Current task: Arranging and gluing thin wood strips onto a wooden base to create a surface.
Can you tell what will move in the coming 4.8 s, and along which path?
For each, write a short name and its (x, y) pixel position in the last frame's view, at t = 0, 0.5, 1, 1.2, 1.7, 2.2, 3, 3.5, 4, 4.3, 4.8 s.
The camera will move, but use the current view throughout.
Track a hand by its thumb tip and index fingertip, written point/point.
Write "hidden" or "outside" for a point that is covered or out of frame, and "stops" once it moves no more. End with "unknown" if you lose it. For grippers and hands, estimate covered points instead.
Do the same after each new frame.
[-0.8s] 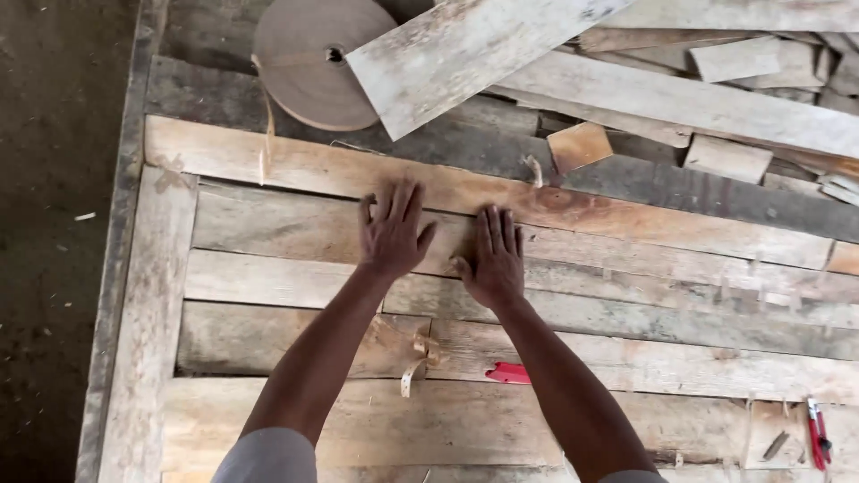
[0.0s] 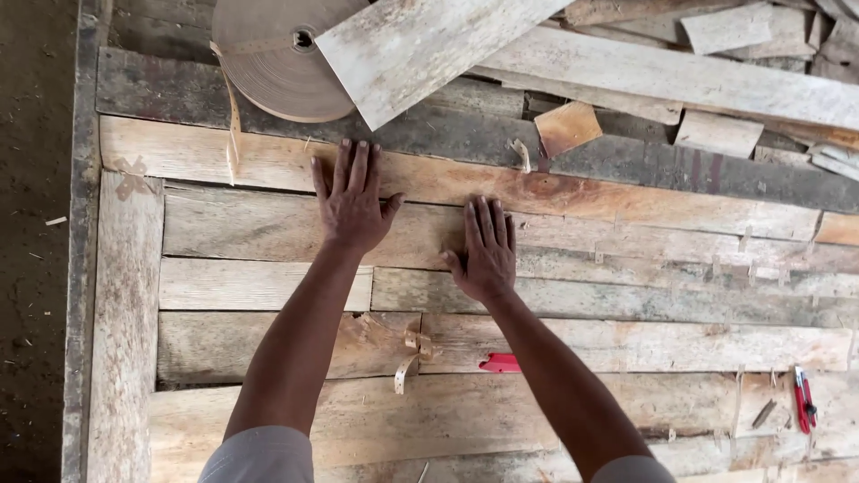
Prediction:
left hand: (405, 194)/(378, 147) (401, 216)/(378, 156) (392, 217)/(381, 164) (391, 219)/(381, 163) (392, 218)/(380, 163) (389, 219)/(380, 162) (390, 220)/(380, 167) (258, 289)/(184, 286) (254, 290)/(193, 273) (254, 289)/(197, 270) (278, 311)/(226, 277)
right hand: (441, 252)/(469, 205) (439, 213)/(463, 173) (447, 208)/(461, 173) (446, 208)/(460, 173) (472, 203)/(474, 173) (454, 243)/(463, 205) (451, 273)/(462, 227) (352, 317)/(348, 273) (348, 316)/(350, 276) (349, 315)/(354, 275) (411, 304)/(406, 279)

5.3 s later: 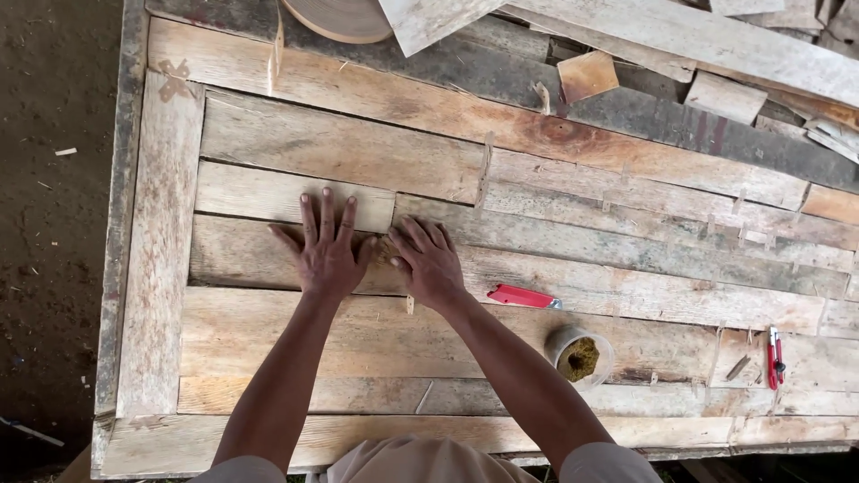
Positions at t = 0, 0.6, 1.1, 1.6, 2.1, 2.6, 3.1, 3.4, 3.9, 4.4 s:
left hand: (370, 244)/(355, 197) (478, 193)/(491, 161) (482, 180)/(495, 151) (484, 182)/(496, 148) (486, 185)/(492, 141) (485, 185)/(492, 141) (486, 185)/(492, 139) (486, 183)/(491, 138) (479, 284)/(484, 249) (420, 350)/(421, 327)
right hand: (392, 257)/(390, 231) (453, 232)/(472, 196) (449, 240)/(473, 195) (449, 245)/(472, 203) (448, 249)/(472, 208) (448, 254)/(473, 212) (447, 260)/(471, 221) (448, 257)/(470, 219) (485, 307)/(493, 277) (459, 384)/(465, 356)

